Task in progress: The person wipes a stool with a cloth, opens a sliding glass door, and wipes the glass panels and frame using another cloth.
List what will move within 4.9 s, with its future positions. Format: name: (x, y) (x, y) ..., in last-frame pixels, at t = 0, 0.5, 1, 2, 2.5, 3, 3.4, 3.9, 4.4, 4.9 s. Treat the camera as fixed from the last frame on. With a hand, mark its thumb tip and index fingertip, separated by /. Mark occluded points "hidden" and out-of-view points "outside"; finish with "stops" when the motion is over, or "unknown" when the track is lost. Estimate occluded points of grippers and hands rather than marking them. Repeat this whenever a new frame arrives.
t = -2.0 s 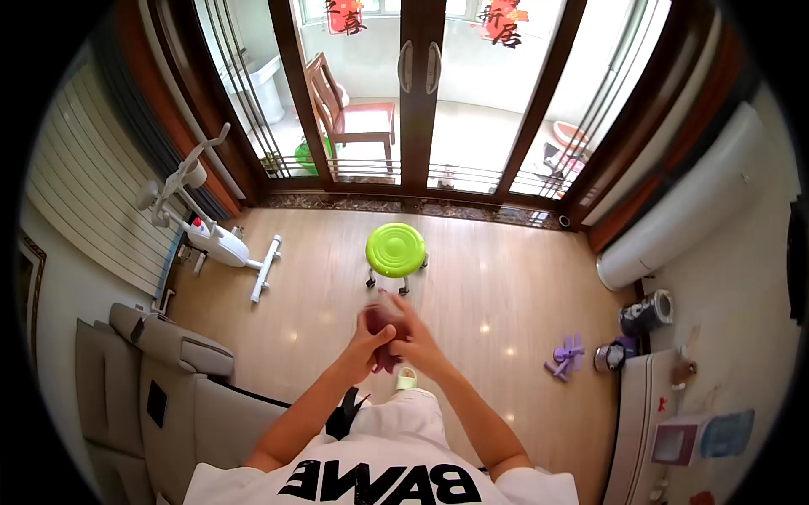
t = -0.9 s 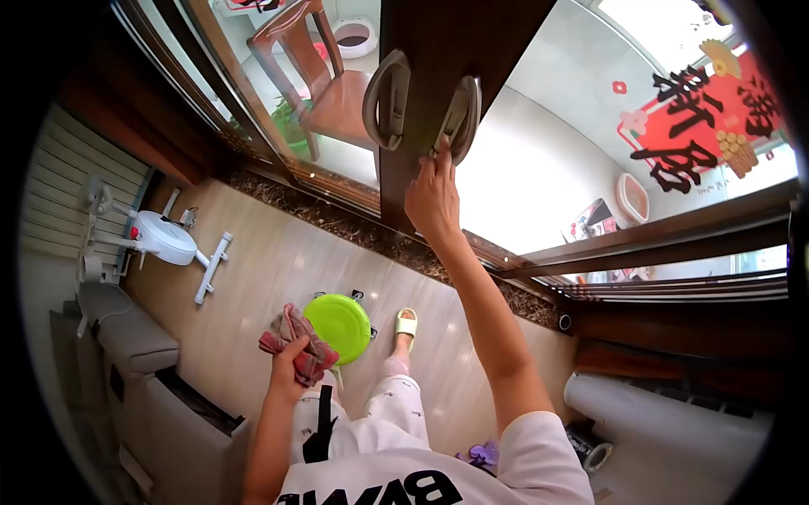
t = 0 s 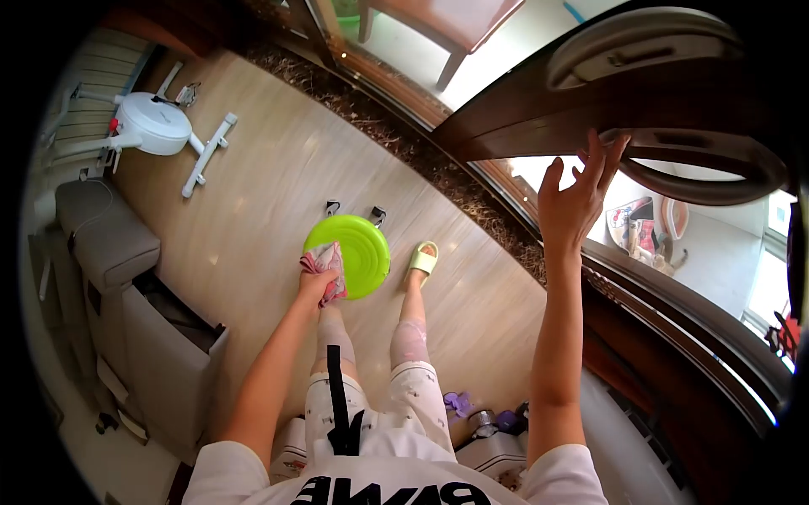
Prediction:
green rolling stool: (348, 256) (352, 246) (378, 262) (478, 304) (459, 253) (447, 236) (466, 236) (475, 240) (525, 234) (577, 215)
pink and gray patterned cloth: (325, 269) (321, 223) (346, 242) (460, 320) (447, 273) (438, 241) (458, 241) (478, 247) (529, 247) (583, 220)
wood-framed sliding glass door: (657, 234) (657, 234) (657, 234) (772, 259) (778, 276) (766, 295) (759, 327) (707, 318) (705, 318) (697, 333)
left hand: (336, 272)/(332, 260) (329, 217)/(329, 215) (348, 248)/(358, 238) (474, 336)/(463, 292) (452, 284)/(451, 249) (438, 251)/(443, 222) (460, 253)/(460, 231) (478, 256)/(479, 242) (534, 254)/(527, 230) (588, 225)/(580, 210)
right hand: (550, 163)/(575, 137) (383, 254)/(398, 238) (396, 282)/(417, 267) (697, 172)/(700, 177) (709, 201)/(713, 205) (694, 235)/(703, 230) (696, 264)/(702, 259) (631, 257)/(643, 269) (653, 258)/(658, 282) (637, 265)/(638, 281)

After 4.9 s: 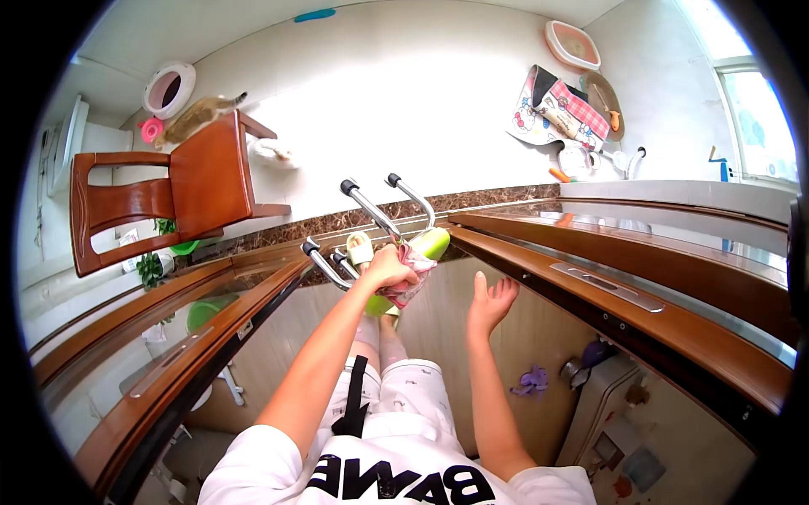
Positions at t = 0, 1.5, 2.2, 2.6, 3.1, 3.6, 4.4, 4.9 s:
green rolling stool: (407, 268) (485, 132) (448, 143) (438, 119) (435, 113) stops
pink and gray patterned cloth: (407, 275) (495, 102) (453, 106) (449, 81) (449, 110) (141, 274) (107, 249) (98, 278)
wood-framed sliding glass door: (645, 259) (413, 345) (488, 284) (465, 277) (461, 325) (549, 391) (570, 408) (461, 384)
left hand: (411, 279)/(403, 264) (500, 106)/(499, 111) (457, 109)/(460, 116) (456, 85)/(456, 89) (443, 111)/(454, 124) (186, 193)/(204, 379) (108, 215)/(113, 366) (92, 239)/(108, 347)
right hand: (481, 275)/(510, 272) (526, 226)/(528, 246) (416, 238)/(410, 247) (377, 245)/(362, 265) (338, 221)/(305, 263) (199, 291)/(182, 312) (155, 278)/(133, 326) (144, 280)/(132, 323)

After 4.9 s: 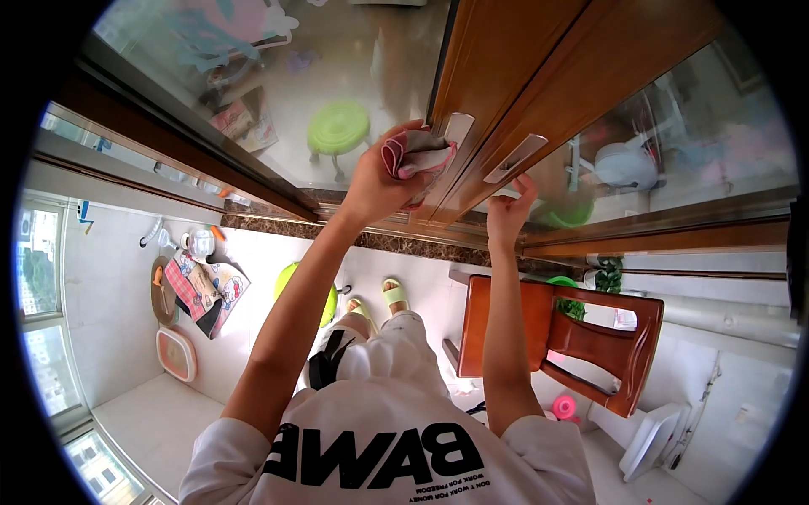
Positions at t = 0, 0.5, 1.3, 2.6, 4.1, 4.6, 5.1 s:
pink and gray patterned cloth: (418, 154) (424, 157) (362, 251) (435, 325) (501, 335) stops
magenta cloth: hidden hidden hidden (408, 344) (244, 336) (249, 291) (236, 268)
wood-framed sliding glass door: (322, 95) (327, 104) (317, 125) stops
left hand: (423, 174)/(421, 126) (426, 173)/(432, 133) (379, 245)/(377, 232) (430, 349)/(430, 326) (230, 330)/(235, 321) (233, 289)/(236, 289) (231, 272)/(234, 272)
right hand: (495, 197)/(520, 175) (491, 190)/(520, 173) (383, 247)/(377, 244) (466, 348)/(454, 342) (254, 341)/(255, 330) (254, 289)/(261, 279) (294, 285)/(292, 266)

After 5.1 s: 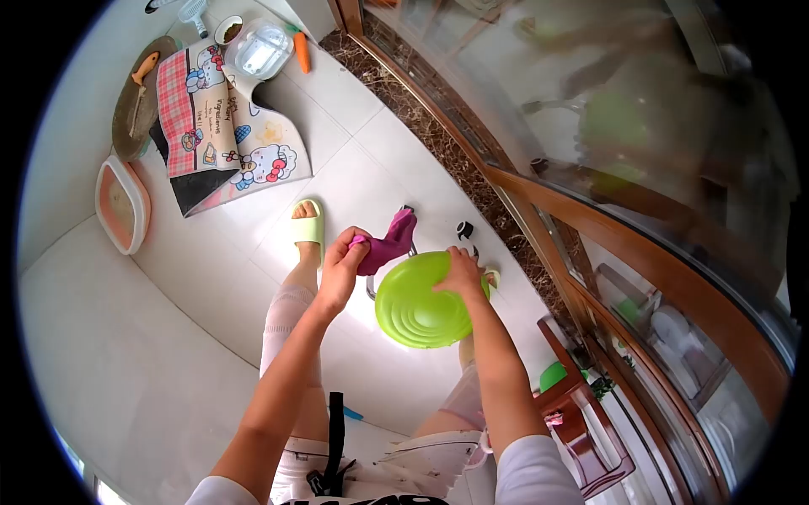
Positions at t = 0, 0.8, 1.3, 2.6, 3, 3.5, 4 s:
magenta cloth: (386, 244) (403, 187) (438, 301) (478, 280) (718, 222) (754, 197) (779, 214)
left hand: (365, 243)/(373, 246) (409, 174)/(412, 178) (445, 298)/(451, 287) (457, 287)/(456, 248) (710, 263)/(747, 229) (730, 238)/(775, 206) unknown
right hand: (440, 290)/(450, 251) (392, 308)/(396, 285) (452, 293)/(450, 289) (539, 287)/(549, 257) (637, 266)/(641, 262) (607, 247)/(613, 249) (608, 233)/(615, 237)

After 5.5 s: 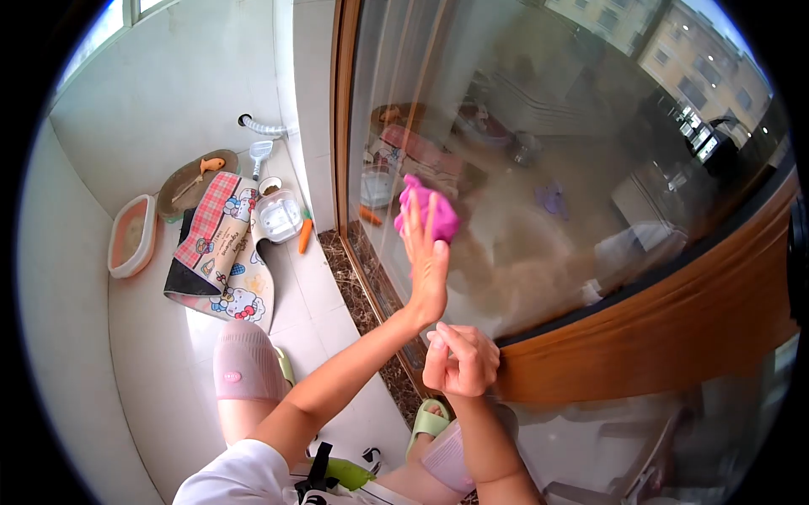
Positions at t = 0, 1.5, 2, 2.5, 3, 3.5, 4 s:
magenta cloth: (426, 212) (413, 245) (367, 238) (361, 264) (337, 188) (332, 196) (328, 142)
left hand: (443, 247)/(428, 206) (428, 267)/(419, 229) (371, 241)/(365, 228) (362, 255)/(359, 252) (343, 191)/(339, 178) (332, 187)/(339, 183) (332, 150)/(336, 133)
right hand: (439, 333)/(442, 323) (439, 352)/(433, 341) (401, 324)/(397, 313) (387, 308)/(382, 301) (382, 292)/(381, 286) (380, 290)/(378, 285) (384, 296)/(380, 290)

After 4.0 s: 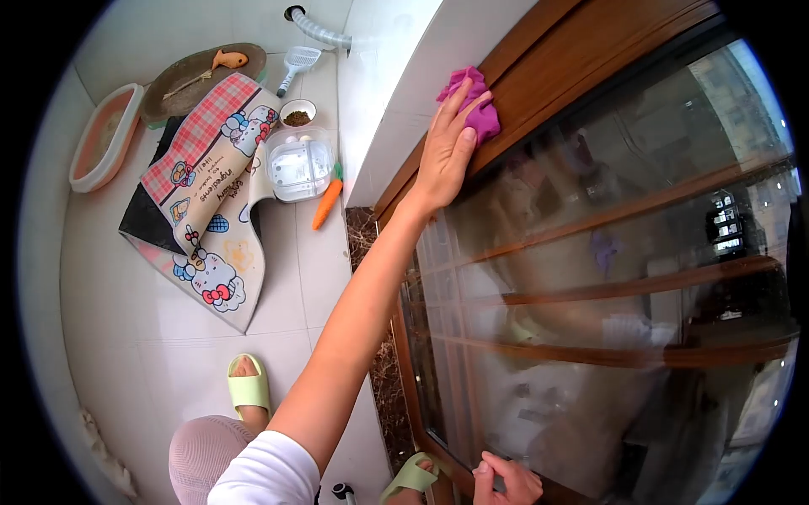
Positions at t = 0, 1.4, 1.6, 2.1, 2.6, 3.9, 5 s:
magenta cloth: (469, 106) (420, 421) (433, 436) outside hidden hidden hidden
left hand: (477, 131)/(488, 98) (425, 426)/(416, 414) (438, 443)/(432, 430) outside unknown
right hand: (487, 462)/(486, 454) outside outside unknown

